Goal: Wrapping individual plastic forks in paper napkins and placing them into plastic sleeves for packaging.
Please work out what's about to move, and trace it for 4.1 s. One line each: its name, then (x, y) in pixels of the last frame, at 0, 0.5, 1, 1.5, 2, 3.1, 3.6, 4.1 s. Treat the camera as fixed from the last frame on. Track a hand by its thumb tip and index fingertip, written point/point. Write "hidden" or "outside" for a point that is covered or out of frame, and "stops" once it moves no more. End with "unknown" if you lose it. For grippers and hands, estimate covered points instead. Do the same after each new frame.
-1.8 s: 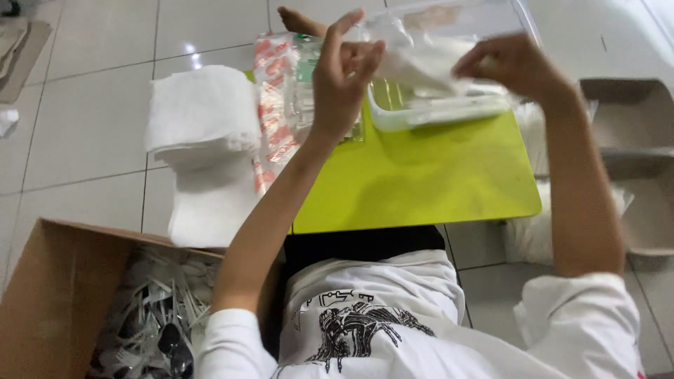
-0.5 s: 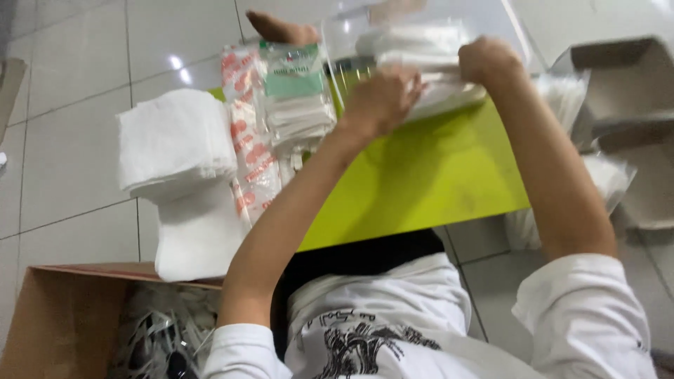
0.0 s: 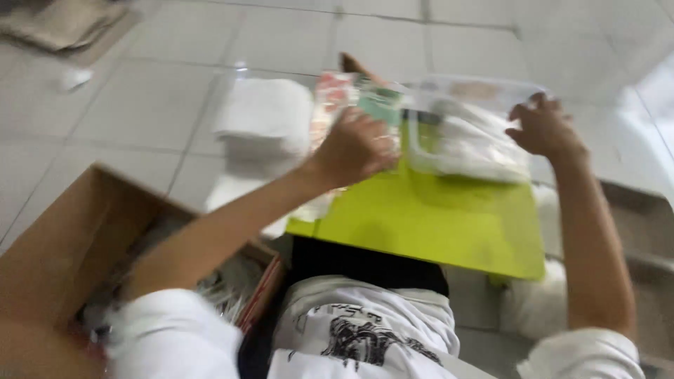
left hand: (386, 153)/(378, 147) (147, 313)/(139, 299) (113, 316)/(99, 318) (146, 314)/(138, 309) (137, 306)/(139, 308) (213, 316)/(212, 310) (194, 339)/(196, 329) (203, 322)/(208, 314)
right hand: (502, 131)/(508, 119) (204, 264)/(193, 243) (190, 253)/(180, 242) (207, 252)/(199, 250) (174, 316)/(168, 306) (187, 266)/(173, 265) (194, 253)/(185, 253) (193, 253)/(184, 254)

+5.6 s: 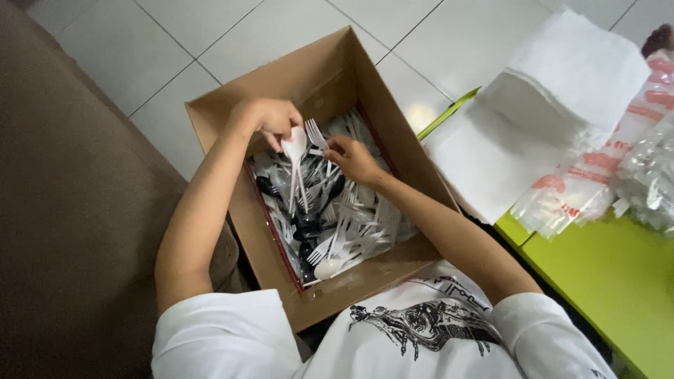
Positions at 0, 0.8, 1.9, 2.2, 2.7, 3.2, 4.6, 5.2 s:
white plastic spoon: (295, 160) (317, 148) (323, 134) (309, 137) (321, 137) (324, 132) (364, 140) (588, 161)
white plastic fork: (322, 144) (329, 151) (327, 138) (328, 134) (322, 139) (325, 134) (365, 145) (586, 165)
left hand: (288, 142)/(298, 133) (324, 112)/(320, 119) (333, 109)/(331, 107) (327, 104)/(319, 109) (322, 102)/(325, 103) (329, 82)/(333, 92) (374, 84)/(388, 97) (479, 188)/(482, 143)
right hand: (325, 156)/(326, 152) (322, 159)/(333, 156) (319, 148)/(328, 142) (324, 141)/(328, 139) (318, 140)/(322, 149) (326, 124)/(314, 149) (371, 150)/(355, 155) (582, 187)/(559, 184)

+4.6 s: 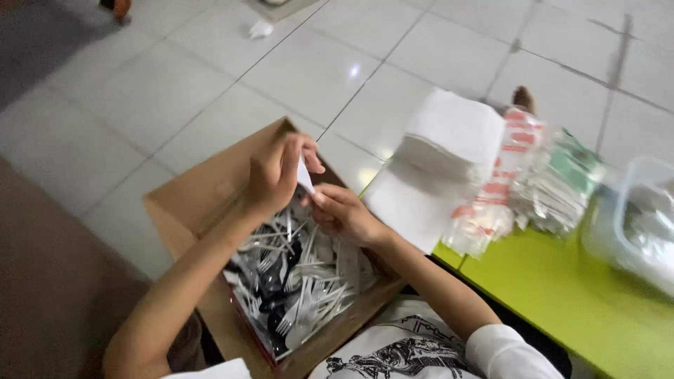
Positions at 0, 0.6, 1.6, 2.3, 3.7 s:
white plastic spoon: (309, 184) (485, 166) outside outside (600, 275)
white plastic fork: (310, 187) (485, 170) outside outside (602, 278)
white paper napkin: (411, 205) (418, 198) (564, 201) (607, 267) (610, 274)
left hand: (302, 141)/(317, 148) (419, 206)/(413, 170) (496, 228)/(523, 202) (577, 217)/(562, 218) (605, 336)/(604, 303)
right hand: (318, 191)/(307, 198) (489, 187)/(473, 188) outside outside (614, 297)/(622, 289)

